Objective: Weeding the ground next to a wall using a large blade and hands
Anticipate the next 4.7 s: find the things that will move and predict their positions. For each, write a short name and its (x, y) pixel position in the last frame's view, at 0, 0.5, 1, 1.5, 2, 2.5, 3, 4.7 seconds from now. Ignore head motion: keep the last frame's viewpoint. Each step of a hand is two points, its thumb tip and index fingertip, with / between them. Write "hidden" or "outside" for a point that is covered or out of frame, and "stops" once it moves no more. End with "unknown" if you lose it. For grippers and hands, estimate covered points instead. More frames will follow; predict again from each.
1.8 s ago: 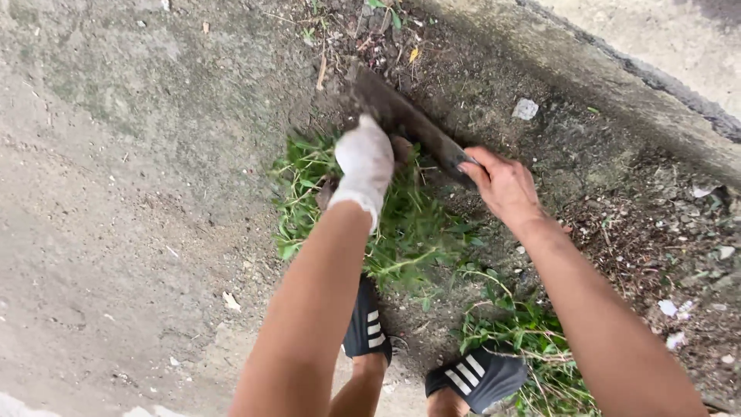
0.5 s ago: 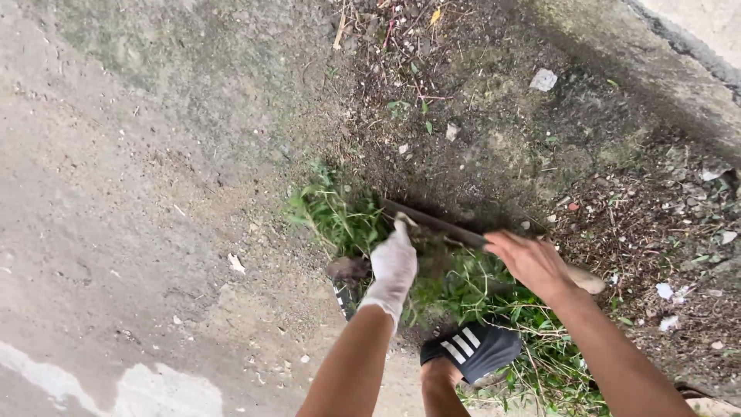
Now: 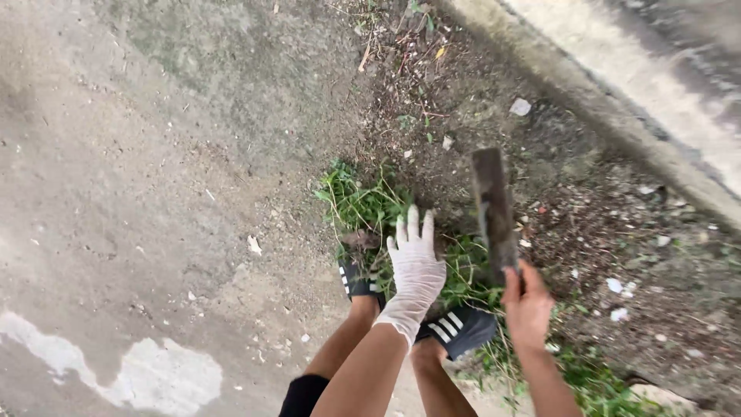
large blade with wooden handle: (500, 237) (457, 319) outside (214, 391) (275, 102) outside outside outside
left hand: (438, 257)/(429, 212) (445, 314)/(409, 267) (295, 365)/(229, 323) (160, 304)/(113, 254) (168, 102)/(121, 50) outside outside outside
right hand: (512, 273)/(512, 265) (478, 374)/(485, 347) outside outside/(238, 376) (278, 138)/(309, 105) outside outside outside

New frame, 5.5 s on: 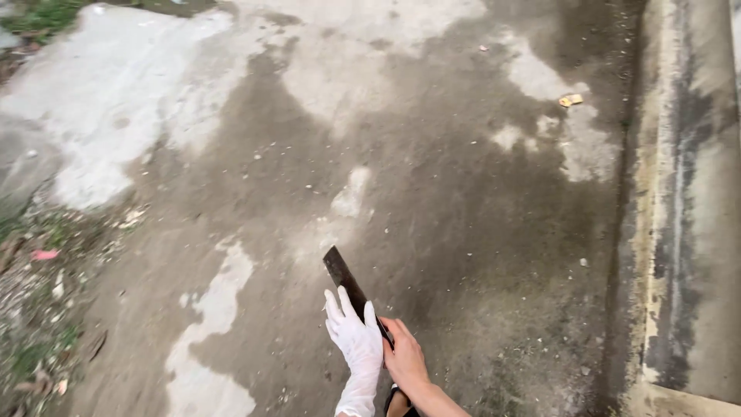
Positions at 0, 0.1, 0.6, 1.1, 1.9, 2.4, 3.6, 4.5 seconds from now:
large blade with wooden handle: (361, 306) (375, 273) (450, 166) (492, 78) outside outside (637, 0) (606, 23)
left hand: (368, 304)/(340, 290) (379, 274)/(351, 259) (428, 151)/(413, 129) (492, 50)/(482, 32) outside outside outside (603, 4)/(601, 14)
right hand: (386, 340)/(378, 320) (393, 303)/(388, 286) (451, 171)/(455, 168) (491, 86)/(495, 83) outside outside outside/(636, 3) (607, 24)/(608, 23)

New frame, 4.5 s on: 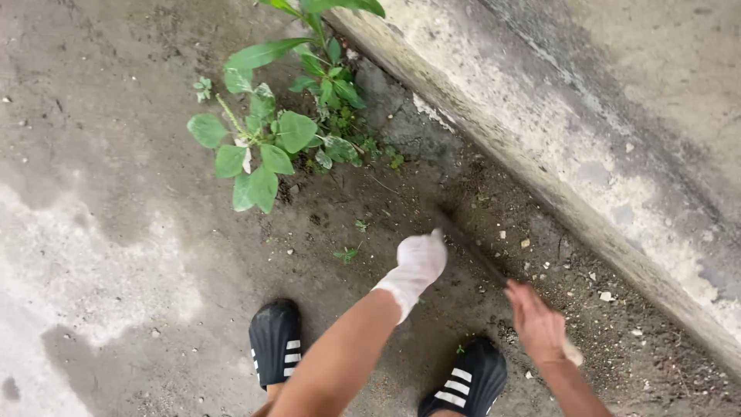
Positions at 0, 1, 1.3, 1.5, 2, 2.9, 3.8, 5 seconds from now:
large blade with wooden handle: (496, 273) (384, 149) (394, 207) (410, 136) (406, 204) (452, 219) (461, 243) outside
weed with long narrow leaves: (310, 41) (250, 159) (211, 217) (262, 217) (262, 217) (262, 217) (262, 217) hidden
weed with broad round leaves: (255, 144) (255, 144) (255, 144) (255, 144) (259, 143) (326, 254) (328, 281) (328, 281)
left hand: (429, 243)/(436, 230) (341, 134)/(346, 137) (333, 193)/(331, 185) (364, 134)/(334, 103) (309, 167)/(324, 158) (392, 241)/(367, 223) (396, 238)/(362, 215) outside/(406, 383)
right hand: (515, 295)/(509, 282) (406, 177)/(402, 168) (419, 233)/(415, 220) (431, 169)/(430, 162) (426, 218)/(422, 210) (470, 239)/(469, 227) (487, 266)/(484, 254) outside

